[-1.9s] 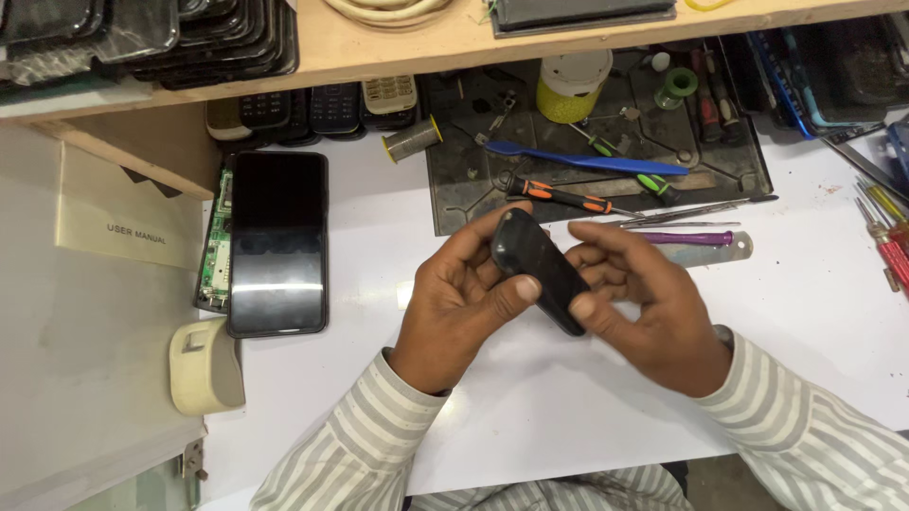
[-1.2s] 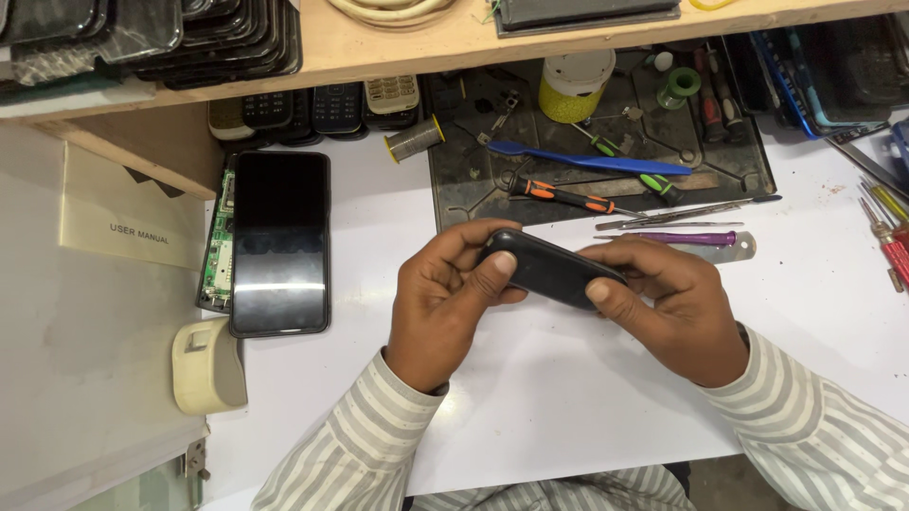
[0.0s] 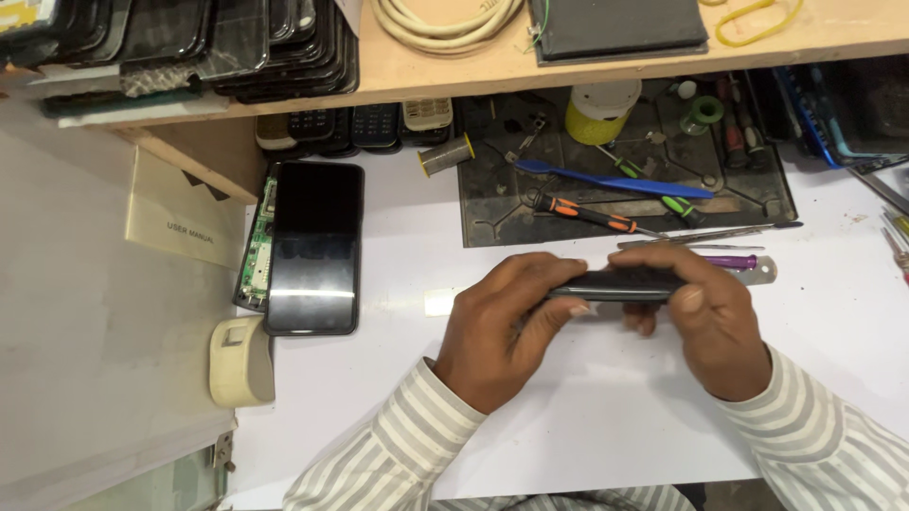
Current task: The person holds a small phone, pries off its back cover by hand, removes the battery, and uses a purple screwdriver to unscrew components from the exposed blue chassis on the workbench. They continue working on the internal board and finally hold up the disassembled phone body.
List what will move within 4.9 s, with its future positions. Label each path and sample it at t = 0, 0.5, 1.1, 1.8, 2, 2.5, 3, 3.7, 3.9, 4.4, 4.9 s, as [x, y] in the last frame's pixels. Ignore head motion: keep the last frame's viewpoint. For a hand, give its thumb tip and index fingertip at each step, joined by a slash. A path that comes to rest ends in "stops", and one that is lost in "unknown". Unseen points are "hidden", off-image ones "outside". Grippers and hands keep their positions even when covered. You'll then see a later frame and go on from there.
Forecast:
small black keypad phone: [614, 287] [604, 291] [599, 297] [310, 150] [276, 138] [253, 136] [258, 131] hidden hidden hidden hidden
left hand: [580, 308]/[577, 268] [568, 296]/[568, 284] [590, 345]/[584, 264] [318, 177]/[307, 152] [281, 157]/[263, 151] [276, 155]/[253, 145] [239, 151]/[245, 146] [496, 250]/[485, 227] [540, 286]/[529, 265] [552, 301]/[538, 280] [552, 309]/[540, 281]
right hand: [683, 295]/[621, 263] [666, 271]/[625, 257] [646, 266]/[621, 250] [626, 266]/[606, 267] [623, 269]/[604, 269] [608, 274]/[594, 276] [592, 274]/[578, 281] [654, 310]/[639, 307] [794, 331]/[808, 302] outside outside

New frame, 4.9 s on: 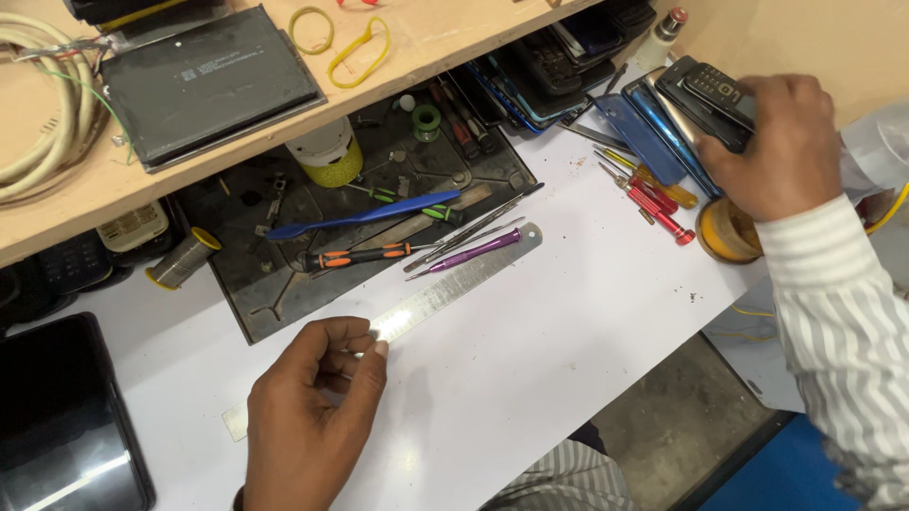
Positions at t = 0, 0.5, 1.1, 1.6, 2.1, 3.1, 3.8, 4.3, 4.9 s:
light blue smartphone body: hidden hidden hidden hidden hidden hidden hidden [543, 107] [430, 313]
blue phone back cover: hidden hidden hidden hidden hidden hidden hidden [543, 107] [433, 313]
left hand: [381, 352]/[364, 328] [390, 352]/[373, 332] [394, 354]/[379, 331] [397, 357]/[381, 332] [402, 358]/[386, 332] [405, 361]/[388, 333] [408, 356]/[391, 337] [411, 351]/[391, 325] [342, 307]/[356, 284]
right hand: [707, 144]/[748, 96] [671, 151]/[721, 75] [605, 54]/[625, 11] [593, 68]/[606, 68] [583, 80]/[590, 91] [567, 126]/[564, 120] [494, 82]/[523, 67] [623, 115]/[567, 154] [535, 283]/[470, 335]

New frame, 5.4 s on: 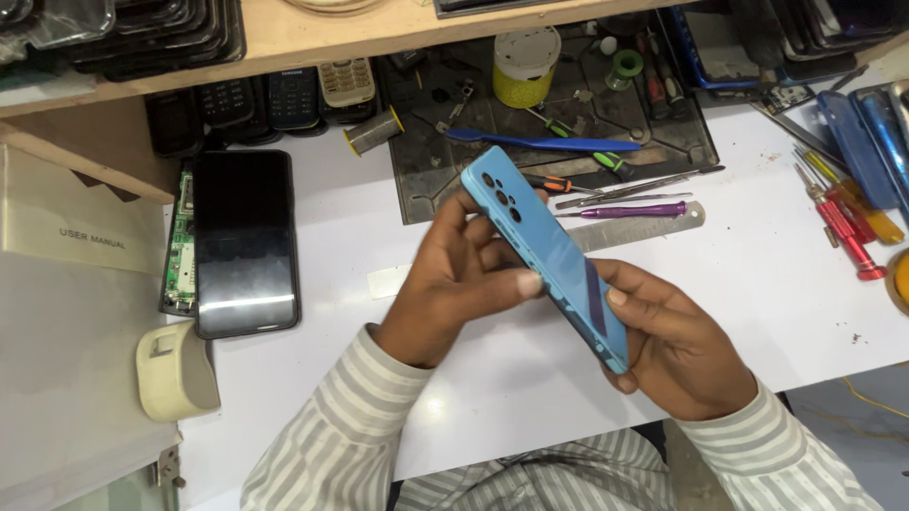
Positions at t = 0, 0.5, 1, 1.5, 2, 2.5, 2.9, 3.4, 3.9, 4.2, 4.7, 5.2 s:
light blue smartphone body: [545, 260] [517, 255] [545, 291] [546, 313] [548, 324] [548, 331] [538, 320] [556, 254] [530, 258] [523, 258] [519, 256] [529, 273]
blue phone back cover: [554, 257] hidden hidden hidden hidden hidden hidden [556, 254] [523, 257] [516, 260] [512, 259] hidden
left hand: [529, 280]/[513, 188] [510, 251]/[509, 211] [557, 307]/[541, 227] [565, 333]/[552, 243] [564, 353]/[563, 259] [569, 352]/[566, 290] [547, 326]/[553, 242] [517, 252]/[518, 205] [557, 289]/[539, 226] [536, 266]/[522, 212] [517, 251]/[515, 214] [504, 240]/[489, 186]
right hand: [620, 292]/[576, 275] [595, 331]/[579, 273] [593, 268]/[582, 191] [586, 257]/[553, 190] [615, 248]/[576, 221] [626, 249]/[583, 233] [592, 242]/[569, 184] [573, 307]/[566, 256] [538, 343]/[540, 252] [568, 358]/[554, 277] [587, 334]/[549, 293] [593, 368]/[557, 294]

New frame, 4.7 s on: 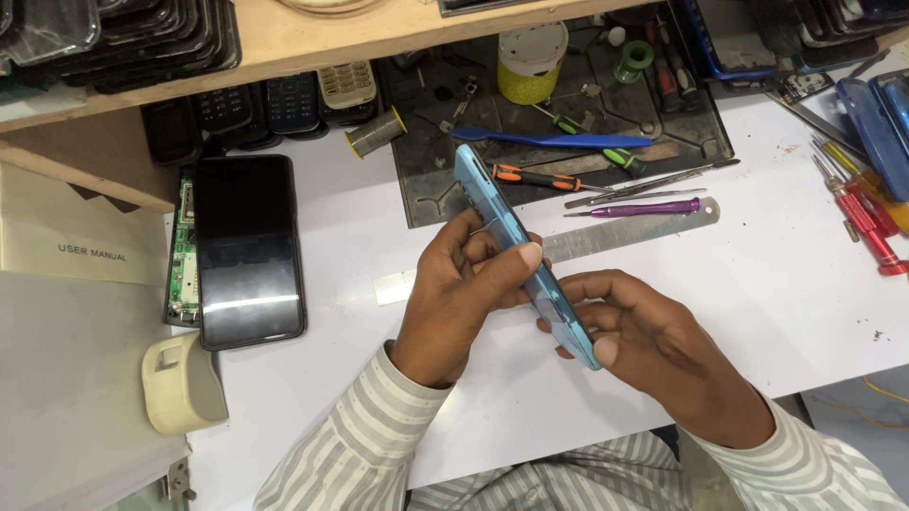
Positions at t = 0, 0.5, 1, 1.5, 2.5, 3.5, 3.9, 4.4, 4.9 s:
light blue smartphone body: [527, 257] [538, 274] [568, 263] [607, 314] [594, 334] [608, 350] [604, 348] stops
left hand: [526, 253]/[522, 213] [513, 242]/[495, 186] [488, 227]/[485, 200] [598, 396]/[601, 276] [591, 379]/[605, 263] [583, 369]/[623, 295] [587, 376]/[611, 280] [605, 384]/[609, 263] [605, 383]/[612, 260]
right hand: [599, 337]/[559, 293] [605, 371]/[567, 294] [675, 302]/[619, 267] [670, 322]/[657, 254] [656, 302]/[659, 290] [689, 329]/[711, 333] [663, 303]/[674, 306] [672, 296]/[684, 303] [693, 297]/[709, 300]

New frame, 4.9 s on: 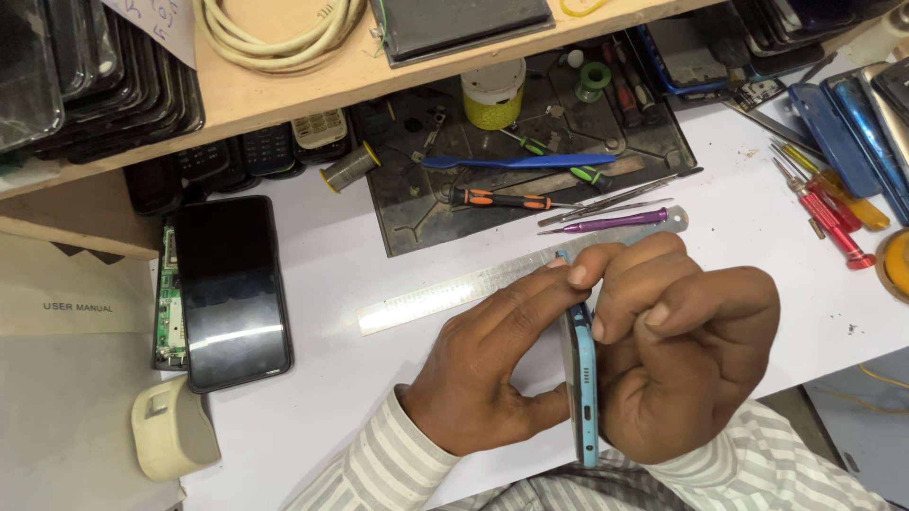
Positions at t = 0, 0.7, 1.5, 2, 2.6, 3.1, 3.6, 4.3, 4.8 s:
light blue smartphone body: [579, 361] [586, 370] [555, 335] [555, 310] [548, 298] [522, 283] [518, 285] [505, 285] [491, 293]
blue phone back cover: hidden hidden [568, 332] [593, 298] [593, 285] [555, 271] [564, 267] [539, 252] [647, 194]
left hand: [589, 396]/[582, 277] [575, 402]/[583, 287] [575, 392]/[544, 252] [567, 377]/[535, 245] [573, 372]/[533, 237] [565, 371]/[504, 228] [565, 359]/[509, 232] [541, 326]/[500, 239] [490, 312]/[494, 226]
right hand: [659, 309]/[672, 311] [630, 309]/[642, 311] [569, 358]/[583, 249] [626, 300]/[635, 213] [639, 289]/[642, 251] [550, 367]/[566, 280] [582, 320]/[604, 333] [584, 324]/[574, 306] [710, 235]/[692, 246]

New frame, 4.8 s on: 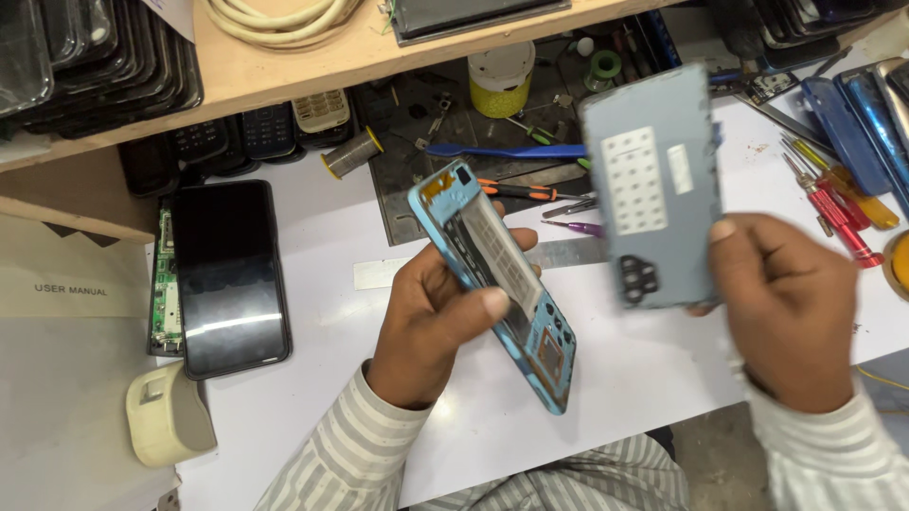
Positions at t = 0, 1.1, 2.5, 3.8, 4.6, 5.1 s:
light blue smartphone body: [494, 284] [469, 265] [542, 300] [526, 297] stops
blue phone back cover: [655, 187] [726, 177] stops
purple screwdriver: [587, 229] [587, 224] [699, 245] [658, 285] [649, 288] [623, 300]
left hand: [493, 303]/[498, 217] [407, 224]/[461, 225] [532, 369]/[521, 246] [528, 356]/[517, 239] [525, 355]/[518, 234] [525, 350]/[515, 229]
right hand: [718, 230]/[698, 241] [611, 239]/[612, 215] [710, 261]/[714, 239] [665, 292]/[672, 276] [658, 307]/[685, 272] [662, 311]/[705, 289]

